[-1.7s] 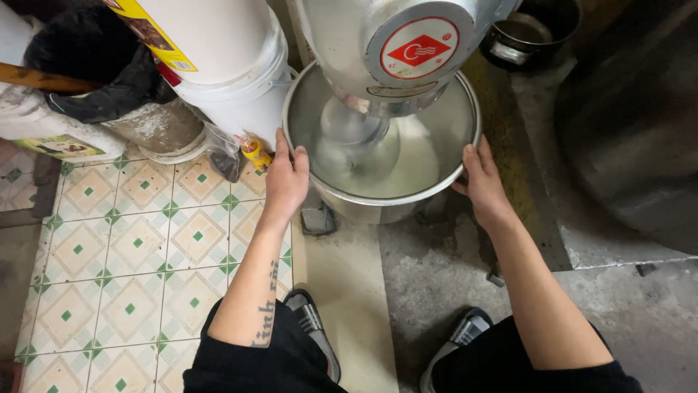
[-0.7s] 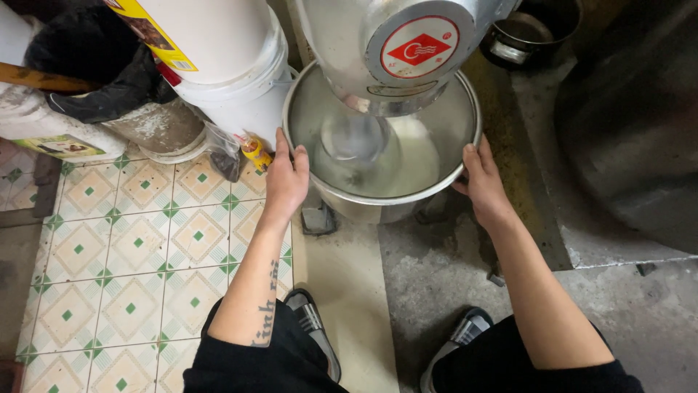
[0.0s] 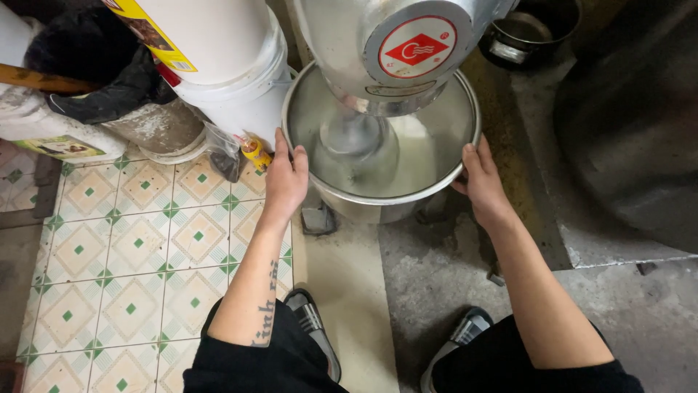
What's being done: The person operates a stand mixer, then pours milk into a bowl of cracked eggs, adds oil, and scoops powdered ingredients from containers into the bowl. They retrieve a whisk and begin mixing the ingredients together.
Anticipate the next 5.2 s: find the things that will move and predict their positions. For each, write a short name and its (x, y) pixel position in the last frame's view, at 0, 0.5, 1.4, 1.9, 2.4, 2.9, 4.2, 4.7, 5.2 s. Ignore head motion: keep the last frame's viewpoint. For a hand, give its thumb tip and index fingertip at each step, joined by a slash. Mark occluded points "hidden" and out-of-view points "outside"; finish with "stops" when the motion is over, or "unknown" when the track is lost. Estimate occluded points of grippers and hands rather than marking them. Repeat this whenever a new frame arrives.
left hand: (301, 147)/(280, 129) (301, 147)/(281, 130) (302, 146)/(280, 129) (303, 147)/(280, 129) (306, 147)/(284, 130) (306, 147)/(285, 130) (252, 89)/(235, 77) outside outside
right hand: (467, 144)/(475, 127) (468, 144)/(475, 128) (467, 143)/(475, 127) (467, 144)/(474, 128) (473, 147)/(485, 132) (471, 143)/(480, 129) (569, 106)/(554, 111) outside outside

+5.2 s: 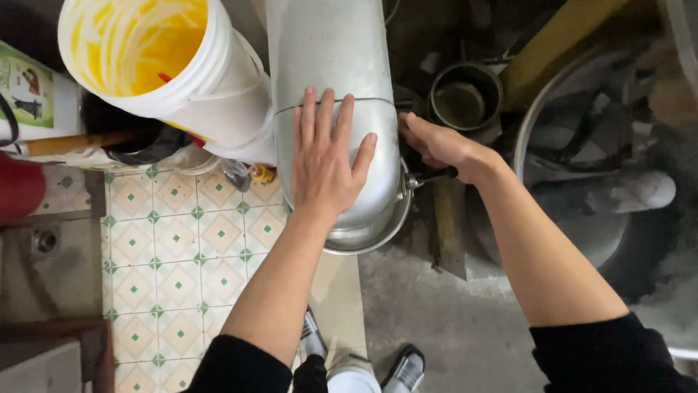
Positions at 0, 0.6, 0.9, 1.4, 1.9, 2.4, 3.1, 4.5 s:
white plastic tub: hidden hidden hidden hidden hidden outside outside (351, 284)
black-handled mixer lever: (436, 175) (436, 175) (431, 182) (422, 184) (424, 190) (430, 200) (441, 215) (441, 215)
left hand: (375, 135)/(349, 98) (370, 135)/(349, 97) (371, 136)/(351, 99) (372, 136)/(352, 98) (373, 134)/(355, 98) (372, 139)/(354, 103) (371, 139)/(359, 102) (336, 282)/(298, 262)
right hand: (408, 113)/(399, 112) (409, 120)/(415, 120) (421, 145)/(434, 159) (418, 165)/(430, 198) (415, 194)/(429, 201) (665, 198)/(668, 170) outside (382, 270)/(397, 266)

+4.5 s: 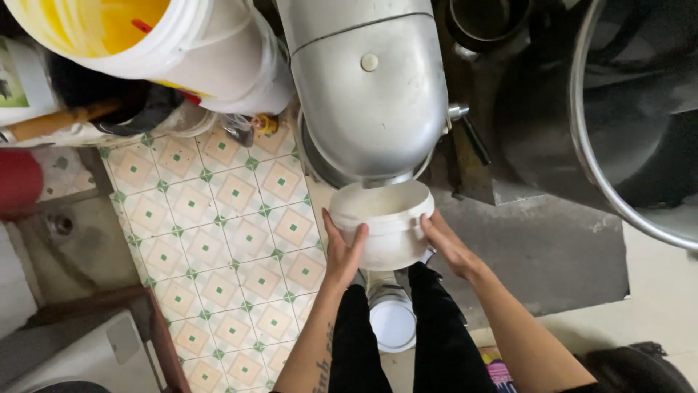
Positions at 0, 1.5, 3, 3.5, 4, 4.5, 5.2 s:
left hand: (366, 224)/(322, 210) (359, 210)/(320, 197) (355, 213)/(314, 198) (358, 210)/(317, 195) (356, 207)/(315, 193) stops
right hand: (416, 206)/(425, 200) (383, 220)/(420, 203) (379, 225)/(415, 210) (381, 219)/(422, 202) (382, 219)/(419, 203) (374, 216)/(418, 195) (377, 216)/(414, 206)

